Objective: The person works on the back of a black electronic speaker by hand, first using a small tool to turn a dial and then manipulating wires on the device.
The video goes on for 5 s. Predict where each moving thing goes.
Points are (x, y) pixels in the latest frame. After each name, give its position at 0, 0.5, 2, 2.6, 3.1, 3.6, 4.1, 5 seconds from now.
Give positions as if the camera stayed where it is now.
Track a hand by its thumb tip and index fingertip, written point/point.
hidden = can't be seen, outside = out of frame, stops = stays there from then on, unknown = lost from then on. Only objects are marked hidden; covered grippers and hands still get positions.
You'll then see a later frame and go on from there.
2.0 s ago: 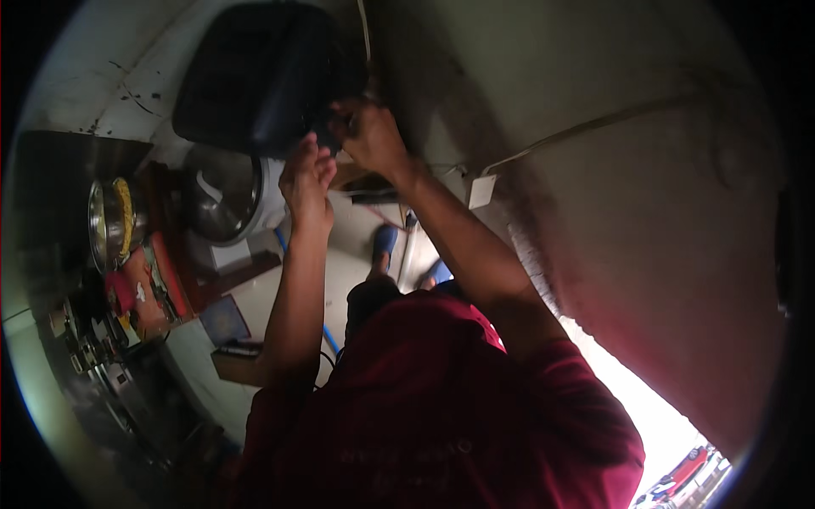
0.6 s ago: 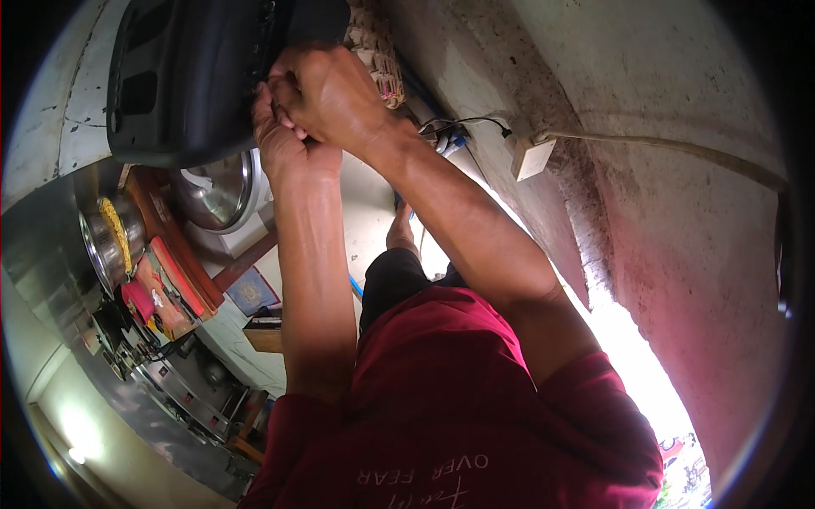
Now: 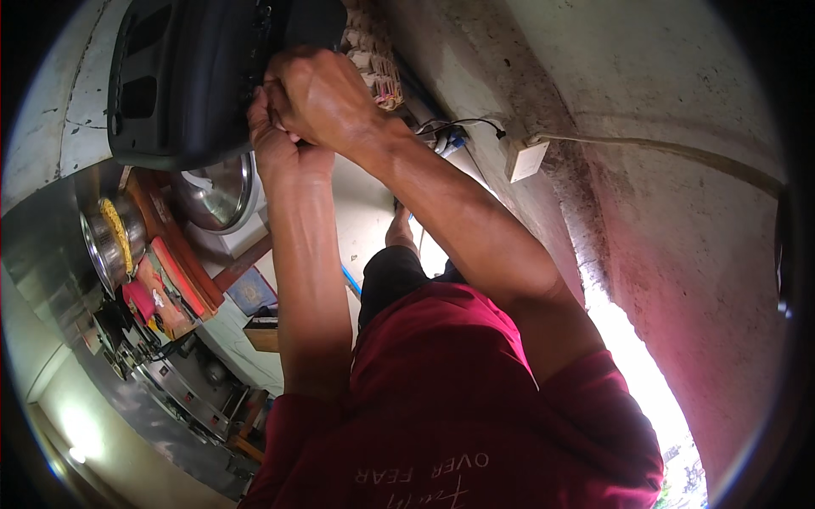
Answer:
thin black cable with small plug: hidden (294, 89) (290, 85) (288, 93) (269, 92) (267, 91) stops
left hand: (258, 86)/(268, 102) (264, 121)/(284, 107) (256, 161)/(260, 144) (277, 162)/(278, 145) (285, 163)/(283, 146) (282, 163)/(278, 146) (281, 167)/(279, 147) (283, 174)/(282, 157)
right hand: (278, 95)/(278, 85) (278, 91)/(280, 82) (283, 89)/(280, 76) (282, 100)/(278, 86) (274, 107)/(273, 97) (272, 107)/(273, 97) (260, 100)/(267, 83) (267, 95)/(267, 82)

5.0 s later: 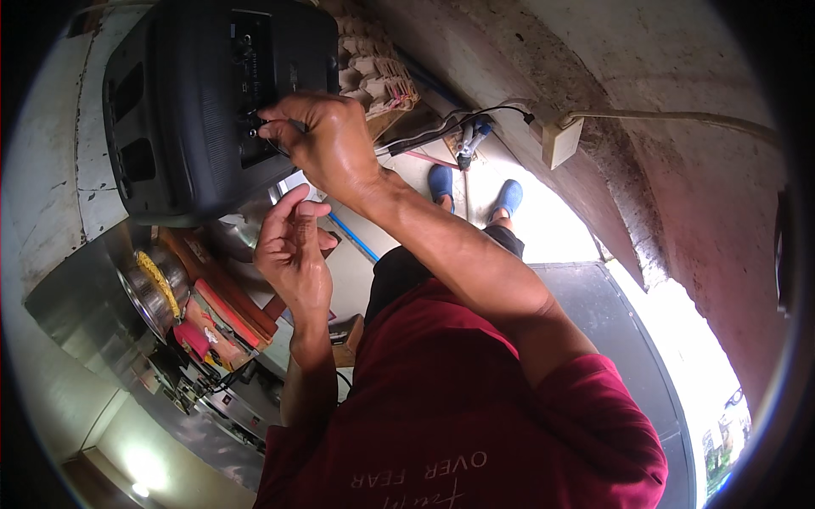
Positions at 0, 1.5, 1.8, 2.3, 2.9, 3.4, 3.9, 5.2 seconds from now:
thin black cable with small plug: (264, 120) (269, 119) (270, 120) (272, 118) (271, 118) (270, 117) (283, 117) (264, 151)
left hand: (308, 204)/(304, 186) (310, 217)/(305, 196) (313, 218)/(307, 199) (318, 221)/(312, 202) (330, 227)/(325, 209) (331, 228)/(326, 206) (329, 227)/(323, 204) (328, 221)/(323, 200)
right hand: (271, 126)/(267, 113) (277, 129)/(281, 123) (279, 129)/(277, 121) (282, 124)/(283, 115) (274, 124)/(282, 125) (278, 127)/(276, 111) (293, 131)/(288, 105) (271, 127)/(265, 118)

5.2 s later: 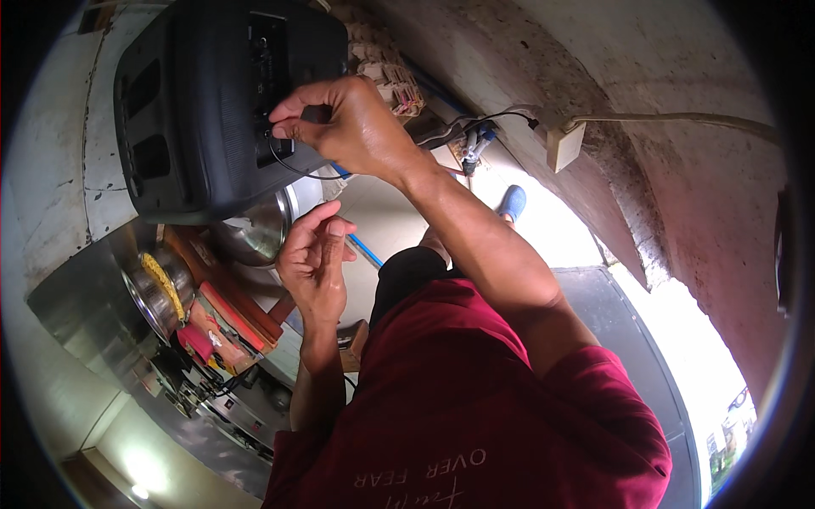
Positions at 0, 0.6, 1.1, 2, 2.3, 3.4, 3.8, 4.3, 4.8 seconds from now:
thin black cable with small plug: (276, 153) (273, 149) (276, 147) (274, 145) (276, 146) (290, 133) (289, 134) (298, 118) (303, 123)
right hand: (284, 129)/(278, 121) (281, 131)/(282, 121) (281, 130)/(283, 122) (282, 130)/(282, 119) (280, 128)/(280, 119) (292, 125)/(286, 120) (291, 123)/(286, 119) (303, 130)/(301, 111) (297, 134)/(290, 116)

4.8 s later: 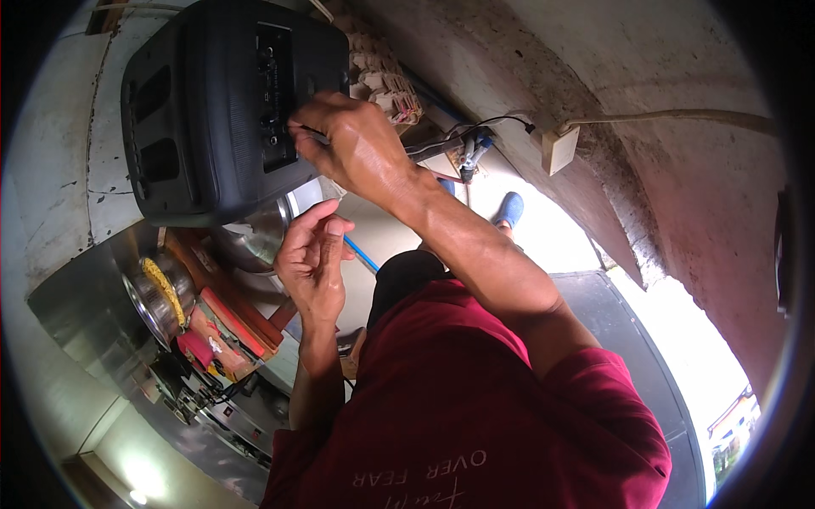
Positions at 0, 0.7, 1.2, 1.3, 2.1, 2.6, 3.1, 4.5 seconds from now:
thin black cable with small plug: (308, 130) (308, 132) (314, 128) (314, 128) (294, 120) (299, 121) (292, 131) hidden
left hand: (337, 222)/(331, 200) (339, 221)/(334, 200) (336, 225)/(330, 203) (336, 224)/(331, 203) (338, 221)/(334, 200) (335, 219)/(330, 198) (335, 216)/(331, 195) (220, 163)/(181, 136)

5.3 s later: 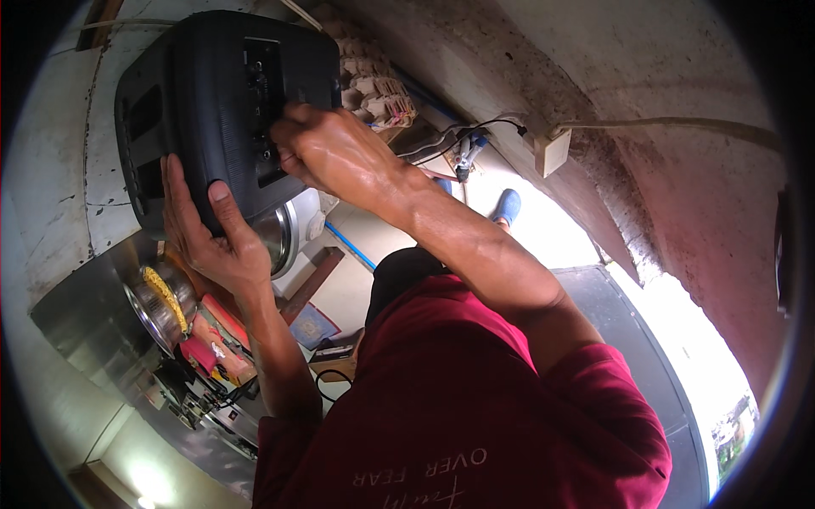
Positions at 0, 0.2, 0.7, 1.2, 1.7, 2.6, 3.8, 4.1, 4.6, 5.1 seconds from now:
thin black cable with small plug: hidden (283, 142) (298, 147) (288, 143) (302, 145) (287, 143) (281, 140) stops

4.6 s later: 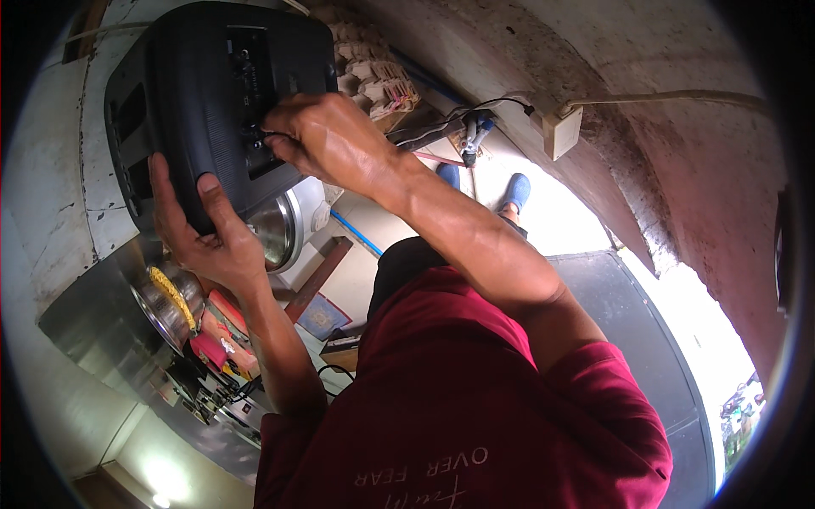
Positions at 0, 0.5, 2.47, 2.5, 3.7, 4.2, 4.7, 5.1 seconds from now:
thin black cable with small plug: (275, 135) (271, 132) (344, 197) (344, 197) (326, 207) (288, 142) (276, 135) (269, 136)
left hand: (206, 173)/(160, 155) (208, 172)/(162, 155) (338, 214)/(317, 207) (337, 216)/(318, 209) (313, 221)/(303, 214) (219, 230)/(211, 223) (165, 165)/(156, 155) (165, 170)/(166, 158)
right hand: (279, 142)/(272, 130) (279, 145)/(271, 124) (356, 201)/(341, 183) (355, 200)/(341, 183) (329, 215)/(315, 197) (300, 145)/(292, 141) (287, 128)/(282, 130) (276, 132)/(279, 133)

